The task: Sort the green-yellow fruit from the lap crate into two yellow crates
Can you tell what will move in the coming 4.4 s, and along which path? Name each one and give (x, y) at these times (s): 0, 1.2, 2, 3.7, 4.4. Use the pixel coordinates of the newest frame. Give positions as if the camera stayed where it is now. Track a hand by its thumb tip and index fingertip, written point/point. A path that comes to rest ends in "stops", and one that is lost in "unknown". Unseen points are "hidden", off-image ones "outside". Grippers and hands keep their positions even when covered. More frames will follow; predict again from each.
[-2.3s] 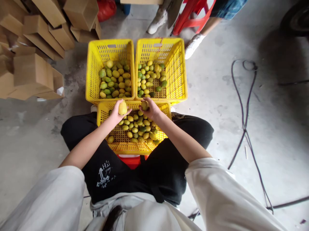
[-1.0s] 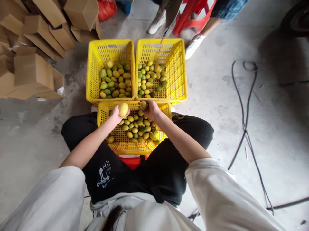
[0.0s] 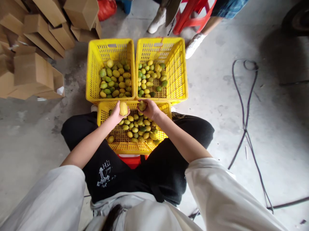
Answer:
large yellow lemon: (123, 108) (127, 122) hidden hidden hidden
small dark green-yellow lemon: (142, 106) (149, 121) hidden hidden hidden
left hand: (121, 100)/(125, 102) (130, 117)/(129, 117) (122, 124)/(122, 122) (124, 119)/(123, 117) (122, 132)/(121, 131)
right hand: (141, 100)/(140, 99) (147, 115)/(150, 115) (159, 114)/(158, 113) (147, 115)/(150, 112) (141, 119)/(140, 120)

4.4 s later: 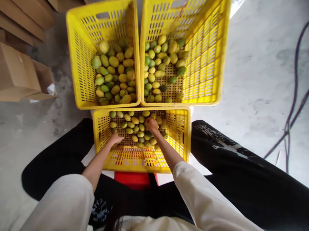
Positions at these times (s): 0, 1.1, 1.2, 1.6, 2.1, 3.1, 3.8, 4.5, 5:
large pale green lemon: hidden (96, 136) (98, 135) (106, 125) (121, 132) (125, 123) (126, 125) (124, 125) (121, 128)
small green-yellow lemon: hidden hidden hidden (144, 123) (148, 139) (148, 121) (153, 121) (154, 122) (145, 119)
left hand: (124, 138)/(123, 136) (102, 137)/(101, 135) (103, 136)/(102, 133) (114, 126)/(111, 123) (123, 118)/(125, 124) (122, 111)/(127, 114) (124, 110)/(127, 114) (124, 112)/(125, 116) (127, 116)/(124, 119)
right hand: (146, 121)/(145, 122) (146, 127)/(149, 125) (146, 129)/(148, 125) (141, 125)/(142, 120) (150, 143)/(148, 128) (144, 111)/(144, 114) (150, 110)/(150, 114) (154, 112)/(152, 116) (146, 109)/(144, 112)

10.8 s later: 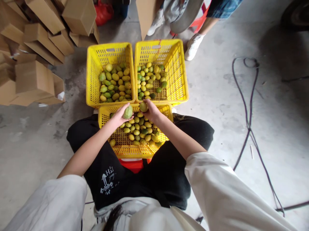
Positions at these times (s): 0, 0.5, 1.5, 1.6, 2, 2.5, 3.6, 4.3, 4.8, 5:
left hand: (129, 103)/(129, 107) (124, 105)/(128, 106) (128, 106)/(127, 109) (129, 106)/(127, 108) (123, 108)/(127, 108) (128, 106)/(126, 108) (123, 106)/(126, 107) (127, 106)/(128, 107) (128, 103)/(127, 105) (123, 104)/(125, 105)

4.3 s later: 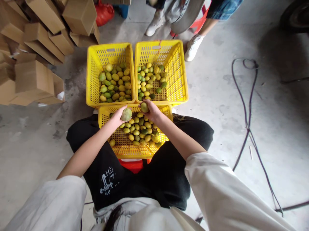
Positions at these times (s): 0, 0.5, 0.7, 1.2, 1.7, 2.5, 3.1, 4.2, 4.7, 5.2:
left hand: (127, 106)/(128, 107) (128, 103)/(127, 105) (123, 104)/(125, 105) (129, 103)/(127, 105) (125, 105)/(127, 105) (126, 102)/(126, 106) (125, 104)/(125, 106) (125, 102)/(124, 105) (124, 100)/(127, 104) (124, 103)/(128, 105)

